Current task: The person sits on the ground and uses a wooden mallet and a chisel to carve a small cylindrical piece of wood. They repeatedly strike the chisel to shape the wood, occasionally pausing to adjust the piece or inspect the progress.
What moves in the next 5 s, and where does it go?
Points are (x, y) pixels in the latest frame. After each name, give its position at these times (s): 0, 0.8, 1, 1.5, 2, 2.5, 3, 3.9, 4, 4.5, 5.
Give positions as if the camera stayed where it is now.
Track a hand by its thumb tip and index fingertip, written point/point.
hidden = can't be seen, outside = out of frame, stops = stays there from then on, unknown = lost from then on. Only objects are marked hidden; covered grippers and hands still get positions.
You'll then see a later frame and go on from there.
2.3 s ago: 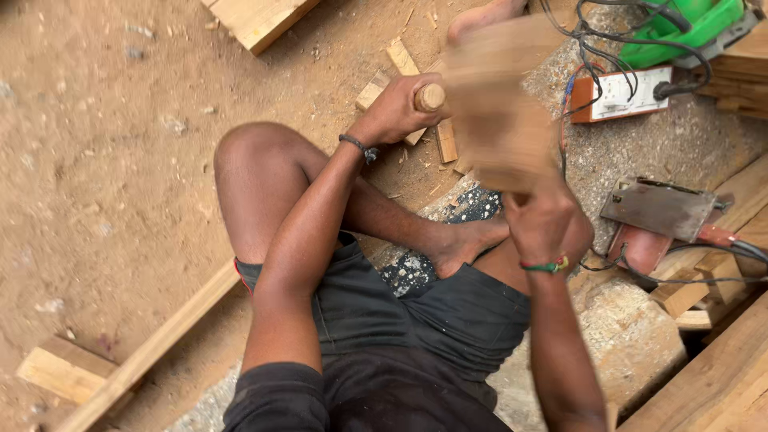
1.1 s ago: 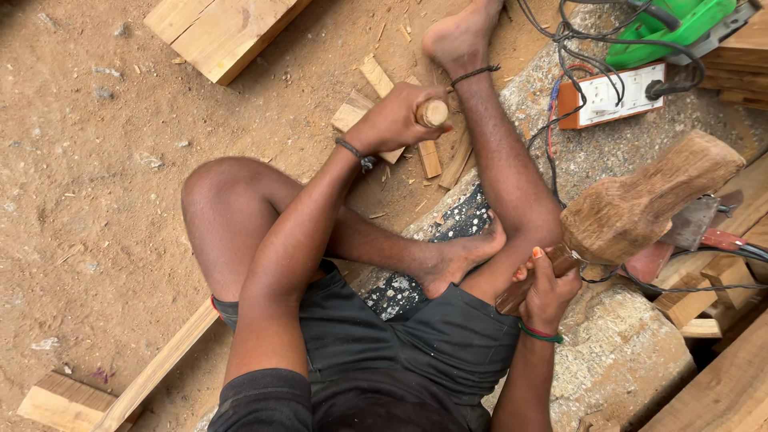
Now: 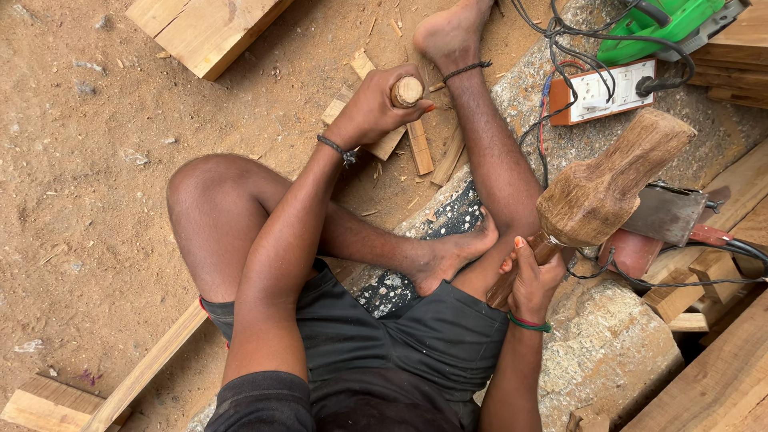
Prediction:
wooden mallet: (594, 196) (579, 196) (580, 196) (729, 287) (454, 156) (449, 215) (356, 286) stops
wooden-handled chisel: (404, 94) (411, 93) (409, 93) (411, 93) (403, 104) (336, 75) (401, 183) (447, 173) (445, 179) (528, 180) (513, 201)
long narrow wooden plank: (184, 326) (184, 326) (184, 326) (184, 326) (184, 326) (184, 326) (184, 326) (158, 330) (160, 318) outside outside
left hand: (432, 107)/(416, 100) (439, 111)/(422, 96) (437, 110)/(421, 98) (438, 110)/(425, 93) (440, 116)/(434, 91) (373, 74)/(354, 78) (426, 202)/(411, 176) (220, 272)/(191, 270) (214, 265)/(183, 268) outside outside
right hand: (519, 238)/(526, 241) (515, 237)/(522, 241) (516, 236)/(523, 241) (540, 236)/(558, 227) (487, 204)/(518, 193) (452, 234)/(462, 224) (430, 197)/(463, 166) (420, 183)/(416, 188) (415, 194)/(410, 201) (488, 180)/(479, 189) (481, 194)/(471, 203)

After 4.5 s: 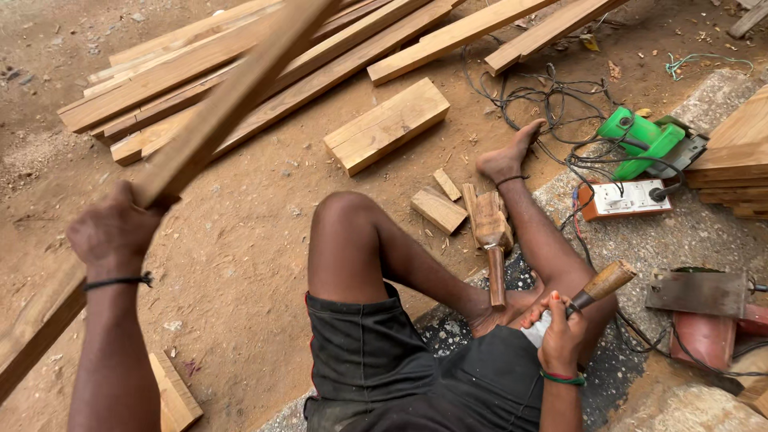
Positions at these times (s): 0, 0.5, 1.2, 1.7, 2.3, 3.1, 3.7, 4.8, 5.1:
wooden-handled chisel: (586, 298) (577, 326) (553, 321) (548, 327) (537, 330) (545, 326) (535, 325) (541, 330) (542, 335)
long narrow wooden plank: (150, 192) (66, 142) (200, 353) (227, 353) (236, 359) (279, 347) (257, 366) (282, 344) (281, 350)
left hand: (169, 201)/(132, 211) outside (164, 370)/(184, 370) (228, 352)/(235, 346) (266, 350)/(278, 349) (295, 340)/(277, 325) (303, 352)/(292, 331) (294, 365)/(276, 330) (290, 373)/(273, 338)
right hand: (552, 294)/(544, 304) (546, 316)/(537, 325) (528, 322)/(524, 333) (523, 329)/(515, 339) (511, 333)/(506, 343) (515, 333)/(509, 339) (510, 330)/(504, 338) (516, 337)/(509, 344) (516, 341)/(509, 346)

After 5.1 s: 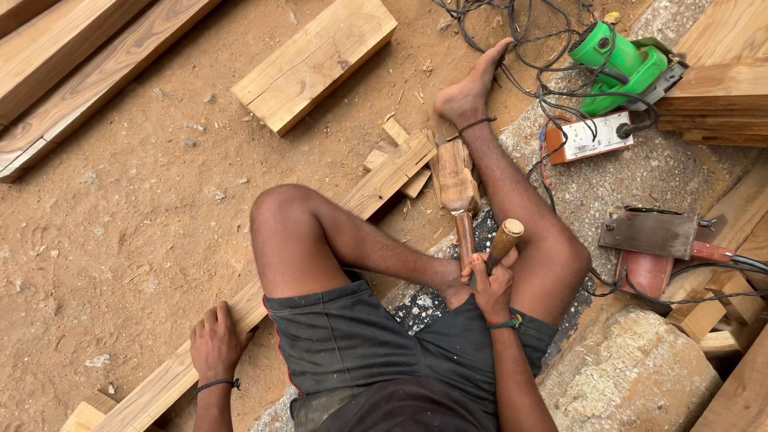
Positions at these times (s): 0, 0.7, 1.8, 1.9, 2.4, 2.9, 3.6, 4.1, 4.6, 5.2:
wooden mallet: (457, 188) (457, 188) (445, 185) (445, 184) (440, 194) (558, 162) (587, 174) (458, 143) (607, 153) (458, 147)
wooden-handled chisel: (500, 246) (518, 245) (411, 121) (409, 118) (410, 127) (421, 150) (420, 131) (415, 135) (415, 133) (411, 143)
long narrow wooden plank: (234, 318) (243, 322) (180, 288) stops
left hand: (254, 334)/(222, 306) (250, 317)/(220, 301) (424, 135)/(416, 127) (424, 135)/(417, 125) (422, 147)/(415, 138) (427, 164)/(424, 151) (429, 147)/(428, 135) (427, 151)/(433, 130) (426, 149)/(424, 138) (427, 156)/(428, 139)
right hand: (475, 257)/(469, 261) (491, 250)/(481, 252) (430, 216)/(458, 208) (426, 220)/(459, 211) (428, 231)/(442, 229) (491, 214)/(511, 205) (516, 182)/(541, 173) (469, 187)/(483, 186) (540, 131)/(585, 128) (462, 188)/(483, 184)

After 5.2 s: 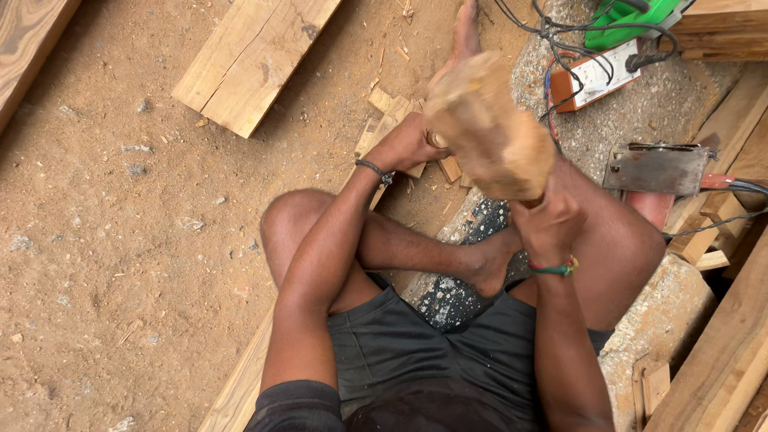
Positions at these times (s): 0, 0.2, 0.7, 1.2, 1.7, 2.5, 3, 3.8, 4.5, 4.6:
wooden mallet: (494, 138) (618, 139) (506, 172) (557, 186) (518, 182) (506, 177) (640, 172) (613, 141) (518, 157) (506, 162)
wooden-handled chisel: (434, 138) (440, 133) (438, 132) (421, 111) (454, 131) (459, 120) (462, 129) (442, 130) (410, 147) (409, 148)
left hand: (459, 153)/(452, 128) (459, 152)/(449, 139) (455, 154)/(449, 143) (444, 129)/(431, 119) (471, 156)/(467, 134) (468, 142)/(467, 126) (470, 153)/(468, 140) (455, 154)/(453, 131) (424, 165)/(423, 145) (422, 167)/(422, 145)
right hand: (510, 188)/(535, 181) (527, 191)/(547, 191) (493, 222)/(513, 214) (494, 227)/(499, 230) (478, 232)/(490, 226) (476, 234)/(489, 229) (534, 213)/(545, 218) (524, 190)/(541, 194) (480, 209)/(503, 201) (474, 212)/(496, 203)

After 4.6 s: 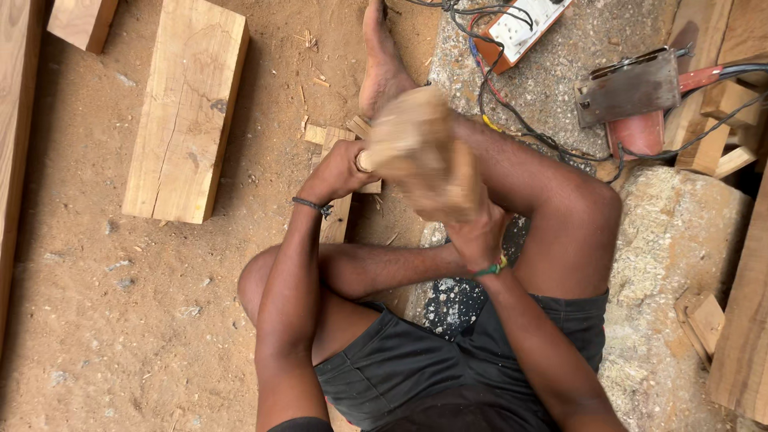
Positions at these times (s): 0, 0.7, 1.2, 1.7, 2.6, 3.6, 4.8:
wooden mallet: (426, 162) (414, 185) (427, 178) stops
wooden-handled chisel: (362, 161) (309, 154) (326, 143) (366, 145) (382, 149) (368, 142) hidden
left hand: (381, 175)/(375, 153) (327, 151)/(315, 152) (359, 143)/(348, 144) (391, 154)/(375, 150) (401, 160)/(391, 145) (392, 149)/(377, 144) (391, 183)/(383, 165)
right hand: (443, 204)/(460, 188) (426, 231)/(434, 226) (447, 208)/(460, 193) (453, 198)/(456, 190) (454, 131)/(460, 124) (458, 105)/(434, 105) (315, 135)/(341, 139)

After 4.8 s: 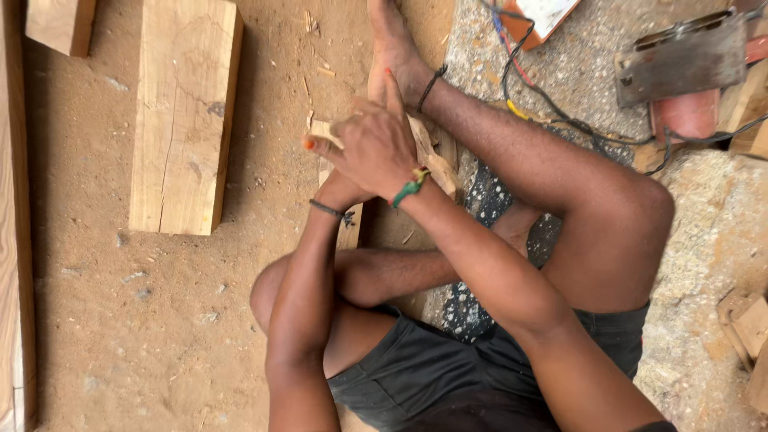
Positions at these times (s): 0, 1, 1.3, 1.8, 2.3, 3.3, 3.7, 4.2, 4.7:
wooden-handled chisel: hidden (363, 188) (472, 199) (483, 203) (481, 190) (482, 187) (432, 181) (384, 124) (357, 99)
long narrow wooden plank: (349, 230) (349, 230) (349, 230) (326, 424) (330, 380) (333, 390) (300, 398) stops
left hand: (397, 178)/(389, 159) (409, 185)/(393, 177) (409, 289)/(370, 248) (339, 350)/(307, 352) (348, 359)/(321, 341) (332, 359)/(319, 354) (306, 276)/(281, 237) (404, 137)/(395, 126) (380, 99)/(361, 102)
right hand: (306, 141)/(339, 139) (413, 209)/(425, 155) (444, 221)/(439, 211) (453, 221)/(450, 217) (454, 213)/(448, 212) (456, 210)/(451, 204) (410, 211)/(424, 203) (385, 154)/(378, 136) (364, 134)/(357, 113)

